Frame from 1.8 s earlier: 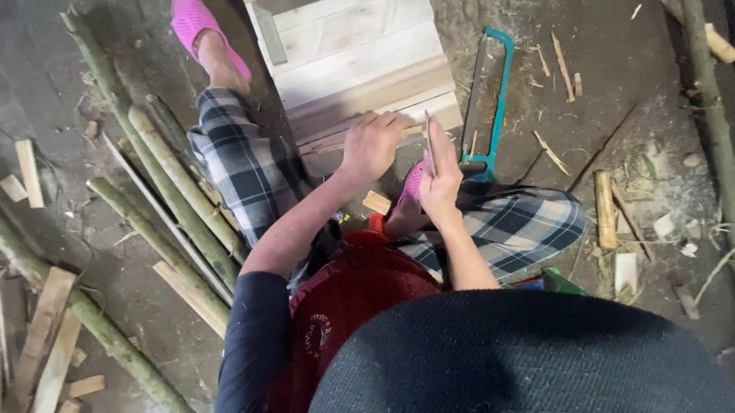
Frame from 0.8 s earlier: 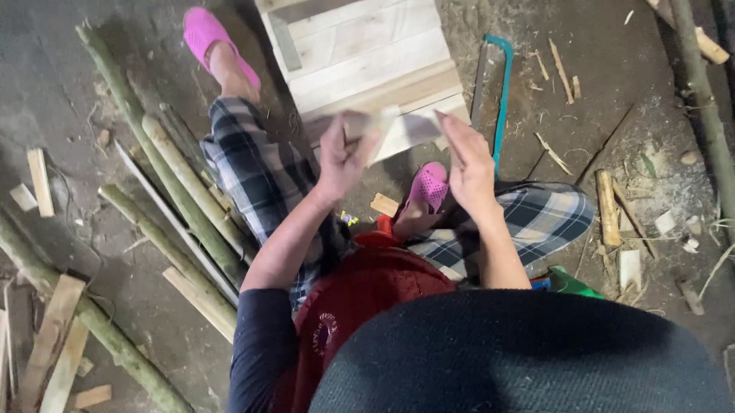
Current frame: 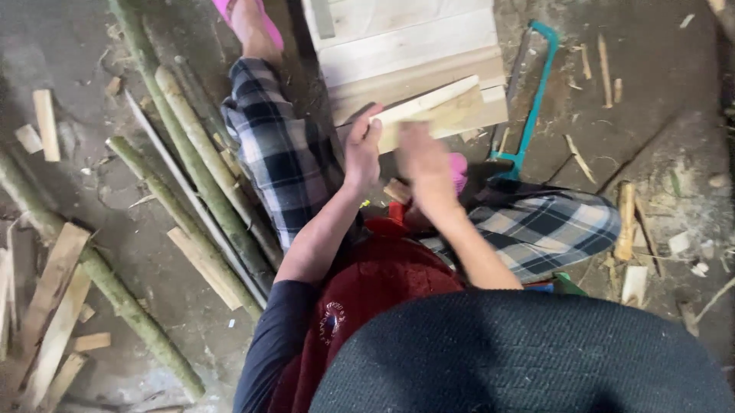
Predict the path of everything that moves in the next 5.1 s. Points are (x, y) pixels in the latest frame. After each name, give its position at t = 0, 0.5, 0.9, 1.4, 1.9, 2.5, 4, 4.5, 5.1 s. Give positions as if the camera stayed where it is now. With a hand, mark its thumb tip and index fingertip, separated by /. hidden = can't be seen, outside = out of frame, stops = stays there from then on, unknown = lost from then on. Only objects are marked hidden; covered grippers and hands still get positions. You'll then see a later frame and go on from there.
short pale wooden slat: (423, 111) (424, 118) (416, 119) (415, 114) (426, 117) (415, 104) (436, 114) (440, 83) (428, 101)
brown piece of sandpaper: (412, 135) (451, 119) (445, 103) (412, 129) (381, 138) (444, 114) (473, 120) (463, 95) (430, 106)
left hand: (380, 121)/(382, 105) (378, 125)/(382, 111) (375, 126)/(379, 113) (387, 134)/(370, 106) (378, 135)/(385, 118) (389, 158)/(387, 115) (419, 160)/(398, 112) (419, 122)/(412, 99) (393, 118)/(394, 111)
right hand: (413, 146)/(409, 129) (440, 130)/(437, 108) (436, 109)/(433, 90) (418, 138)/(409, 117) (393, 137)/(381, 129) (455, 136)/(447, 106) (475, 138)/(470, 111) (454, 114)/(460, 83) (426, 109)/(421, 93)

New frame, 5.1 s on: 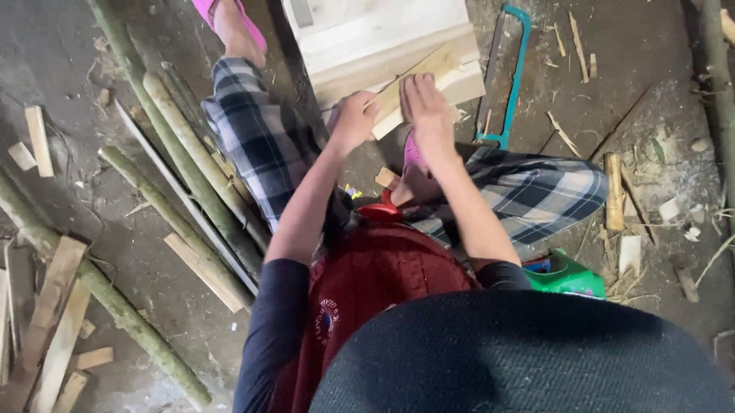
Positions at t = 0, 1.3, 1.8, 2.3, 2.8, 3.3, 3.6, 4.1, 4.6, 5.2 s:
short pale wooden slat: (411, 88) (426, 86) (412, 95) (411, 89) (403, 103) (398, 103) (396, 104) (395, 111) (398, 111) (406, 108)
brown piece of sandpaper: (413, 94) (405, 109) (462, 67) (472, 100) (466, 106) (403, 119) (421, 116) (392, 104) (516, 103) (499, 130)
left hand: (378, 108)/(378, 101) (391, 116)/(397, 105) (391, 116)/(397, 104) (398, 144)/(385, 96) (372, 136)/(371, 91) (369, 143)/(361, 92) (367, 151)/(362, 99) (367, 152)/(356, 104) (373, 151)/(364, 103) (408, 134)/(383, 84)
right hand: (410, 97)/(403, 81) (402, 118)/(395, 99) (457, 84)/(454, 68) (479, 121)/(473, 84) (460, 120)/(460, 93) (390, 127)/(390, 113) (409, 147)/(406, 109) (381, 106)/(377, 108) (518, 121)/(510, 94) (503, 143)/(499, 123)

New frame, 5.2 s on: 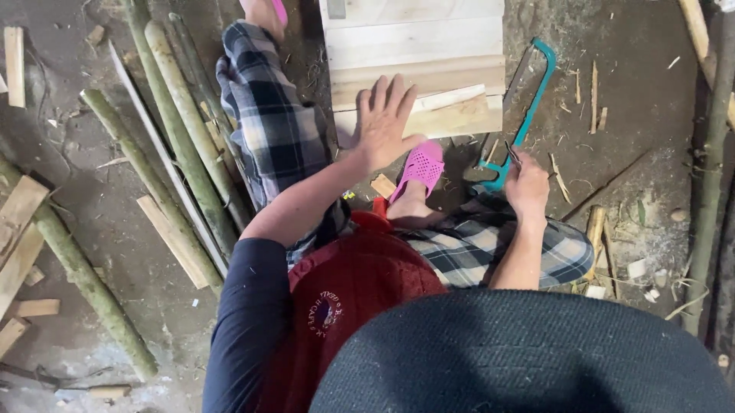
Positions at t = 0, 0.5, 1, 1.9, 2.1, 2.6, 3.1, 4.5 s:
short pale wooden slat: (428, 114) (426, 116) (422, 114) (426, 122) (424, 122) (431, 112) (430, 111) (347, 49)
brown piece of sandpaper: (513, 156) (500, 135) (392, 137) (401, 140) (436, 130) (398, 133) (453, 107) (522, 131)
left hand: (425, 140)/(411, 85) (419, 142)/(416, 100) (382, 143)/(381, 105) (382, 152)/(384, 108) (384, 153)/(385, 108) (389, 144)/(390, 106) (391, 147)/(392, 104) (279, 74)/(298, 77)
right hand: (515, 169)/(515, 149) (496, 148)/(498, 122) (394, 150)/(383, 131) (406, 157)/(399, 125) (415, 139)/(422, 114) (398, 147)/(400, 124) (441, 119)/(444, 96) (516, 140)/(522, 116)

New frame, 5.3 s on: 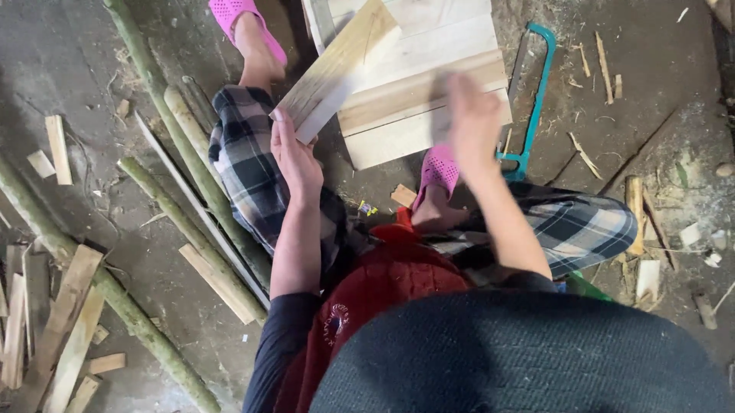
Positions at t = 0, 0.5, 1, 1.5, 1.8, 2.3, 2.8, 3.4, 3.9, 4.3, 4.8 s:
short pale wooden slat: (335, 71) (323, 62) (349, 68) (409, 122) (427, 129) (427, 125) (432, 123) (426, 123) (428, 122) (435, 126) (441, 125)
brown piece of sandpaper: (456, 87) (366, 104) (380, 147) (538, 141) (410, 149) (445, 137) (466, 128) (472, 126) (487, 112) (507, 122) (416, 155)
left hand: (277, 112)/(293, 105) (280, 112)/(294, 107) (301, 109)/(313, 116) (358, 126)/(364, 133) (386, 140)/(381, 123) (384, 139)/(381, 122) (387, 134)/(383, 116) (384, 135)/(378, 117) (389, 137)/(388, 117) (387, 139)/(393, 133) (406, 155)/(404, 124)
right hand: (445, 91)/(440, 71) (367, 113)/(358, 101) (385, 157)/(372, 145) (532, 156)/(536, 135) (405, 174)/(407, 139) (437, 143)/(432, 132) (452, 145)/(449, 124) (469, 145)/(464, 123) (496, 128)/(487, 103) (499, 142)/(511, 111) (409, 167)/(405, 146)

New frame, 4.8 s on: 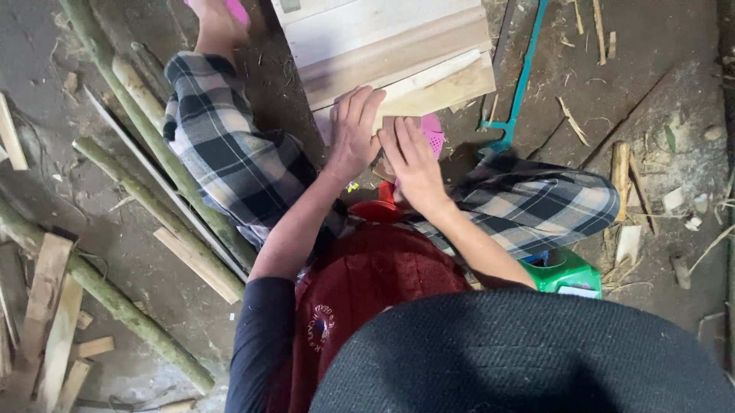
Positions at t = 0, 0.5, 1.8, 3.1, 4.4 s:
short pale wooden slat: (427, 92) (426, 92) (394, 161) (405, 96) (407, 96)
brown piece of sandpaper: (400, 128) (406, 101) (408, 151) (403, 119) (423, 130)
left hand: (390, 127)/(385, 92) (387, 132)/(380, 94) (377, 170)/(385, 115) (388, 129)/(381, 85) (388, 118)/(387, 105)
right hand: (392, 142)/(387, 119) (407, 110)/(394, 91) (418, 149)/(427, 164) (394, 131)/(394, 110) (437, 147)/(426, 127)

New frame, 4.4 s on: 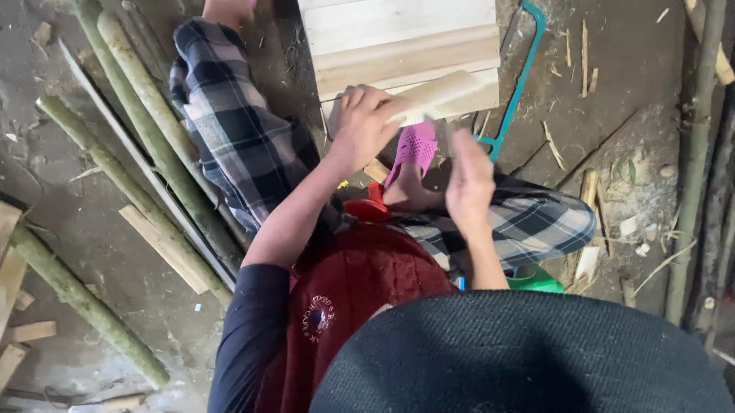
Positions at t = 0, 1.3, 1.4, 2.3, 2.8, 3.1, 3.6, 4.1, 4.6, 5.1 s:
short pale wooden slat: (425, 100) (409, 105) (408, 101) (371, 54) (347, 46) (390, 66) hidden hidden hidden hidden
brown piece of sandpaper: (442, 134) (445, 88) (414, 100) (397, 114) (365, 124) (509, 109) (494, 59) outside (500, 77) outside
left hand: (404, 119)/(404, 106) (390, 137)/(388, 87) (388, 135)/(387, 86) (366, 109)/(342, 74) (349, 101)/(332, 64) (376, 124)/(357, 76) (453, 25)/outside outside (455, 2)/outside outside
right hand: (453, 152)/(446, 132) (427, 93)/(430, 73) (411, 108)/(410, 85) (399, 120)/(389, 119) (376, 147)/(371, 119) (517, 120)/(507, 112) (502, 65)/(496, 57) outside (506, 81)/(501, 63) outside

